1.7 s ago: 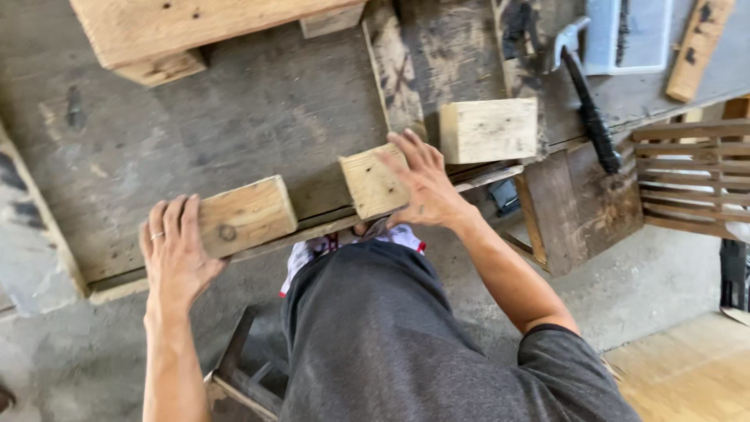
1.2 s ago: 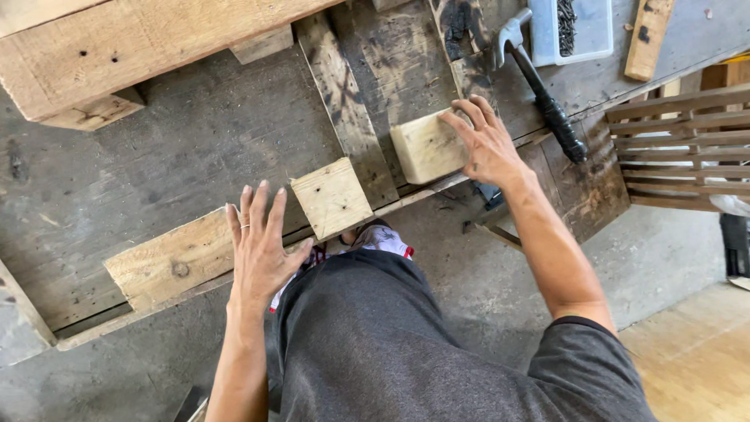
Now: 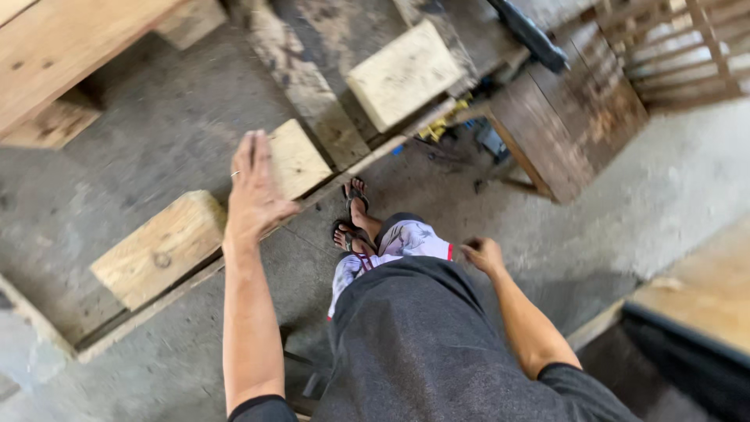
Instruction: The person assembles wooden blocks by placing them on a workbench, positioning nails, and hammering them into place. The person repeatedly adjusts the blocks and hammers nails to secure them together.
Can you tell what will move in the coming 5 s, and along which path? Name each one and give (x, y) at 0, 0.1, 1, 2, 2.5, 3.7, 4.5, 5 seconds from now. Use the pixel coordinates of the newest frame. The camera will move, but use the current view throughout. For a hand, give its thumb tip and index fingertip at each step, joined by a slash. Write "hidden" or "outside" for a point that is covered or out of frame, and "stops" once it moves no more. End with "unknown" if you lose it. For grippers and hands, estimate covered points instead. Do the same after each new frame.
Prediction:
long weathered wooden plank: hidden hidden hidden (372, 116) (401, 158) (288, 153) (291, 172) (290, 169)
left hand: (301, 215)/(258, 129) (299, 214)/(253, 129) (391, 196)/(379, 206) (389, 103)/(350, 102) (404, 222)/(369, 189) (227, 250)/(195, 190) (231, 259)/(192, 201) (392, 151)/(359, 89)
right hand: (450, 241)/(461, 239) (477, 274)/(489, 282) (446, 186)/(445, 179) (435, 211)/(437, 203) (480, 177)/(475, 170) (446, 57)/(458, 36) (453, 72)/(457, 55) (450, 93)/(453, 61)

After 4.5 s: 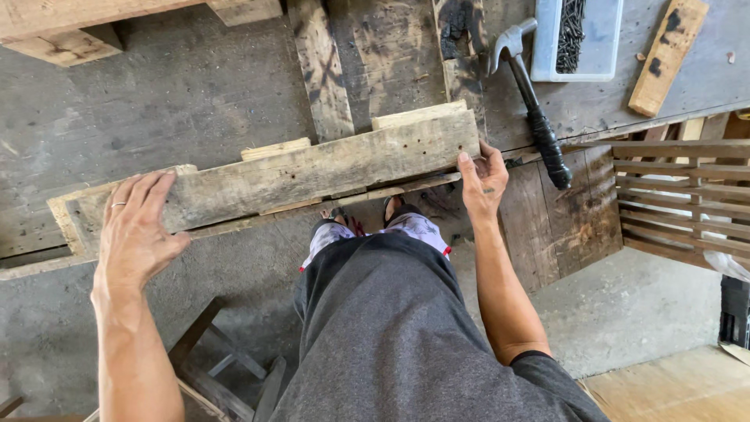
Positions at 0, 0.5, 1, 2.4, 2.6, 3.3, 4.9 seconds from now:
long weathered wooden plank: (277, 183) (281, 182) (291, 176) (284, 104) (293, 109) (270, 153) (270, 185)
left hand: (185, 240)/(169, 172) (380, 199)/(371, 135) (364, 196)/(370, 136) (385, 79)/(373, 64) (398, 76)/(385, 73) (115, 215)/(70, 218) (117, 243)/(69, 233)
right hand: (463, 152)/(474, 137) (453, 168)/(468, 141) (445, 170)/(455, 152) (469, 100)/(480, 67) (480, 91)/(493, 64) (459, 136)/(477, 102) (464, 165)/(476, 144)

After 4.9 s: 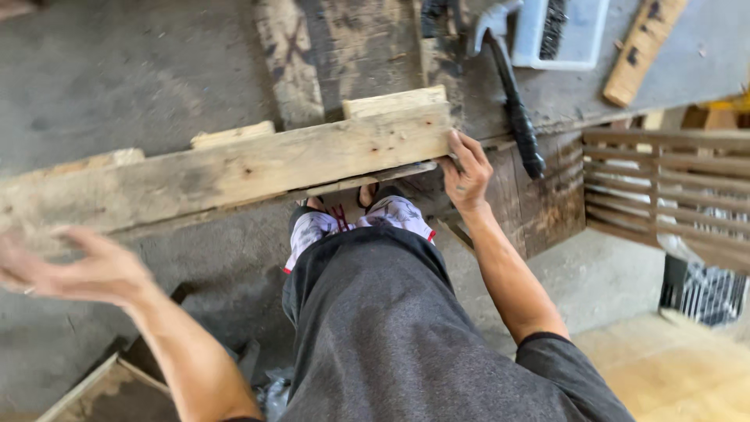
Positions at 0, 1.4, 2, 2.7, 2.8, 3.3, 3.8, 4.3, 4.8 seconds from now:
long weathered wooden plank: (229, 173) (252, 167) (242, 166) stops
claw hammer with black grip: (512, 94) (512, 94) (512, 94) (512, 94) (512, 94) (507, 94) (570, 122) (565, 190) (539, 196)
small dark nail: hidden hidden (551, 13) (492, 159) (481, 155) (419, 140) (417, 118) (415, 124) (449, 140)
left hand: (49, 237)/outside (360, 178)/(373, 118) (363, 175)/(368, 112) (456, 168)/(465, 144) (447, 159)/(452, 142) (422, 132)/(421, 122) (402, 113)/(397, 94) (407, 122)/(409, 117) (429, 137)/(431, 128)
right hand: (439, 152)/(451, 131) (413, 160)/(433, 136) outside (454, 152)/(462, 144) (449, 144)/(458, 138) (492, 113)/(519, 86) (534, 150)/(543, 131) (531, 204)/(541, 193) (520, 213)/(521, 197)

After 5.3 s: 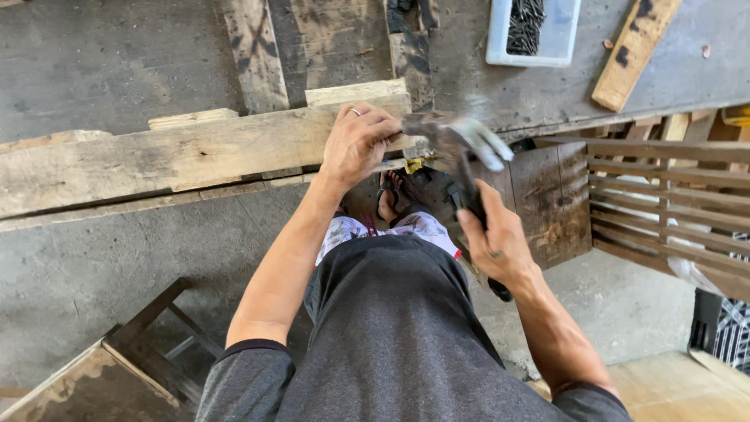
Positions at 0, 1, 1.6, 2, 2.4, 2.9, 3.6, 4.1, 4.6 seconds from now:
claw hammer with black grip: (471, 199) (521, 205) (483, 213) (465, 220) (457, 222) (512, 193) (603, 278) (609, 293) (612, 290)
left hand: (390, 136)/(400, 128) (360, 167)/(341, 92) (344, 176)/(336, 102) (328, 184)/(322, 108) (316, 188)/(315, 109) (343, 177)/(334, 101) (366, 168)/(352, 93) (367, 164)/(353, 92) (369, 161)/(352, 89)
right hand: (465, 212)/(477, 182) (502, 235)/(509, 204) (474, 220)/(478, 197) (457, 222)/(450, 204) (449, 225)/(436, 211) (503, 218)/(506, 193) (517, 246)/(522, 216) (634, 297)/(653, 287) (649, 263)/(648, 231)

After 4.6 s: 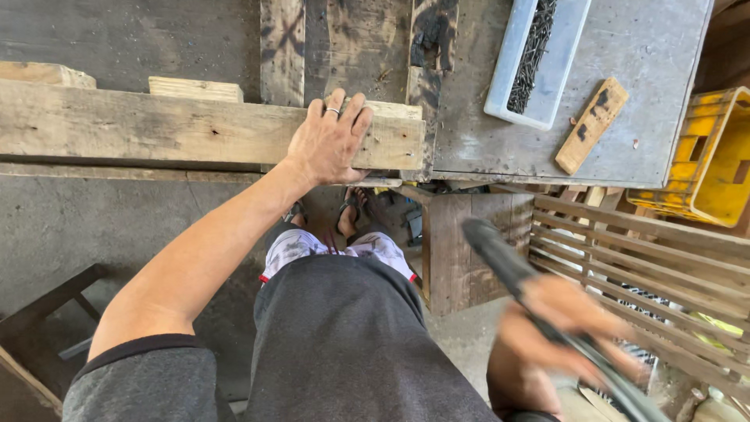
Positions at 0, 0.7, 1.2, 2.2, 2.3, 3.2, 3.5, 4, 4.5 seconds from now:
long weathered wooden plank: (197, 130) (191, 128) (191, 130) (183, 124) (185, 125) (192, 126) (201, 122) stops
claw hammer with black grip: (562, 328) (460, 224) (455, 215) (477, 141) (480, 145) (481, 145) (481, 145) (481, 145) (479, 140)
few small dark nails: hidden hidden hidden hidden hidden (503, 78) (529, 120) (434, 197) (248, 208)
left hand: (362, 178)/(362, 108) (359, 179)/(365, 110) (361, 171)/(361, 103) (300, 159)/(321, 74) (295, 163)/(308, 77) (311, 169)/(310, 84) (398, 186)/(391, 172) (434, 208)/(434, 198) (249, 206)/(243, 191)
right hand: (593, 309)/(595, 282) (450, 223)/(456, 223) (442, 222)/(451, 218) (456, 149)/(466, 128) (453, 155)/(466, 134) (499, 72)/(505, 67) (517, 126)/(517, 119) (448, 196)/(451, 183) (466, 143)/(482, 125)

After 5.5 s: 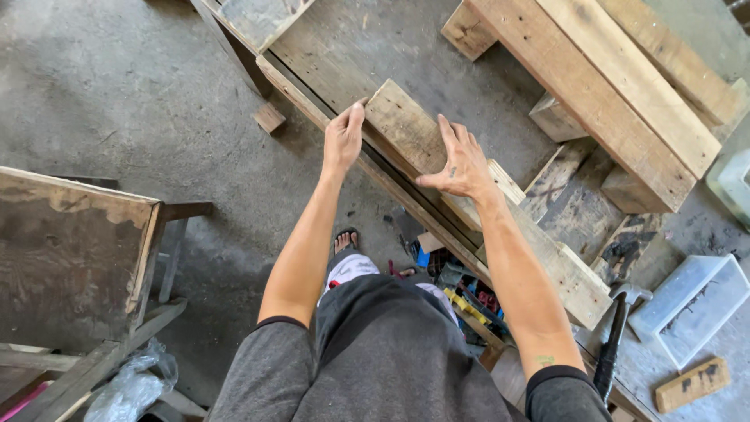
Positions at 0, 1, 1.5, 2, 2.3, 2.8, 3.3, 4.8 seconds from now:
long wooden block with a knot: (404, 158) (407, 169) (381, 155) (398, 170) (396, 170) (396, 166) (400, 169) (391, 156)
short square wooden block: (504, 183) (504, 183) (504, 183) (495, 184) (510, 200) (495, 196) stops
long weathered wooden plank: (480, 199) (479, 203) (476, 204) (475, 203) (479, 206) (481, 211) stops
left hand: (366, 94)/(369, 86) (373, 107)/(371, 95) (367, 101)/(371, 114) (370, 100)/(374, 101) (369, 101)/(374, 112) (360, 101)/(365, 121) (356, 97)/(353, 125) (382, 152)/(345, 96)
right hand: (418, 183)/(441, 114) (419, 185)/(441, 122) (380, 170)/(412, 108) (476, 170)/(484, 170) (485, 184)/(495, 189) (519, 201)/(527, 180) (567, 295)/(605, 294) (457, 256)/(507, 198)

